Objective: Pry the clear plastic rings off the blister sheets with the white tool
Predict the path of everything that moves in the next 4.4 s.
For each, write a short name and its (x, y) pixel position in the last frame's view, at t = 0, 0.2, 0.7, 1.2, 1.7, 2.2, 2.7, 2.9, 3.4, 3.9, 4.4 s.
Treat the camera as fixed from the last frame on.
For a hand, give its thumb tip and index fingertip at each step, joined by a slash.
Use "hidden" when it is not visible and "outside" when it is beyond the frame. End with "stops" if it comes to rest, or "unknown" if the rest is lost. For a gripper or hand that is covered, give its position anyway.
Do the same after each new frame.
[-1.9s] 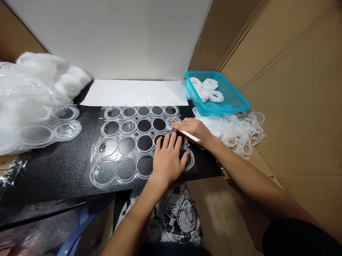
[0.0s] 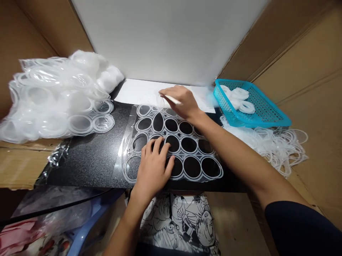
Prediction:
white pry tool: (172, 99) (187, 93) (332, 149) (252, 189) (225, 197) (238, 202) (230, 216) (232, 216) (241, 204) (319, 131) (229, 239)
clear blister sheet of rings: (172, 141) (171, 141) (174, 140) (178, 142) (173, 144) (178, 147) (175, 150) (175, 149) (179, 145) (198, 96) (170, 158)
clear round plastic piece: (160, 102) (169, 95) hidden hidden hidden hidden hidden hidden hidden hidden hidden
left hand: (172, 156)/(170, 146) (171, 155)/(171, 146) (174, 157)/(171, 146) (155, 156)/(158, 154) (142, 174)/(133, 179) (124, 174)/(119, 183) (130, 190)/(120, 207) (122, 192)/(111, 211) (117, 173)/(113, 195) unknown
right hand: (163, 96)/(158, 97) (173, 91)/(168, 91) (288, 137)/(276, 138) (235, 168)/(224, 159) (211, 179)/(205, 172) (224, 185)/(215, 176) (222, 197)/(213, 193) (224, 198)/(216, 194) (232, 181)/(226, 178) (303, 106)/(289, 103) (217, 214)/(212, 214)

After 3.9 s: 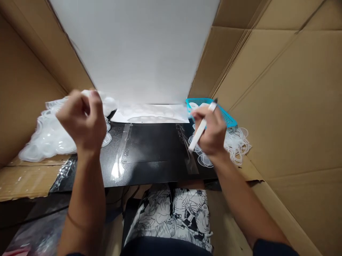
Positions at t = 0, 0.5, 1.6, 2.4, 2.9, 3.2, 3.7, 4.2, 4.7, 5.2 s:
white pry tool: (203, 126) (197, 208) (175, 124) (176, 125) (219, 158) (218, 176) (182, 159) (182, 160) (181, 173) (179, 133)
clear blister sheet of rings: (150, 117) (153, 157) (152, 153) stops
left hand: (96, 95)/(93, 120) (119, 185)/(113, 202) (132, 121)/(130, 121) (158, 150)/(154, 139) (178, 175)/(176, 158) (186, 203)/(183, 177) (173, 194)/(173, 179) (172, 192)/(172, 178) (173, 191)/(172, 176) (139, 130)/(136, 125)
right hand: (195, 116)/(191, 116) (191, 194)/(185, 193) (172, 122)/(172, 122) (175, 123)/(174, 121) (214, 150)/(214, 147) (198, 167)/(189, 161) (170, 166)/(169, 167) (170, 168)/(169, 169) (169, 172)/(165, 173) (173, 128)/(171, 126)

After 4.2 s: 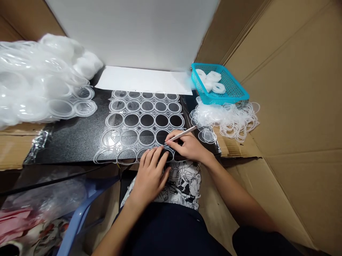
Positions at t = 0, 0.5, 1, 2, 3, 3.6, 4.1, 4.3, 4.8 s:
white pry tool: (182, 134) (179, 147) (179, 104) (173, 86) (185, 116) (187, 131) (187, 119) (186, 119) (179, 126)
clear blister sheet of rings: (146, 126) (146, 127) (147, 125) (152, 122) stops
left hand: (168, 166)/(168, 153) (168, 165)/(168, 151) (129, 97)/(125, 91) (130, 75)/(127, 79) (177, 149)/(174, 136) stops
right hand: (167, 142)/(166, 143) (166, 147)/(161, 147) (173, 98)/(170, 95) (168, 82)/(169, 80) (169, 125)/(171, 125) (171, 129)/(167, 129) (171, 126)/(169, 126) (171, 126)/(169, 128) (170, 119)/(164, 118)

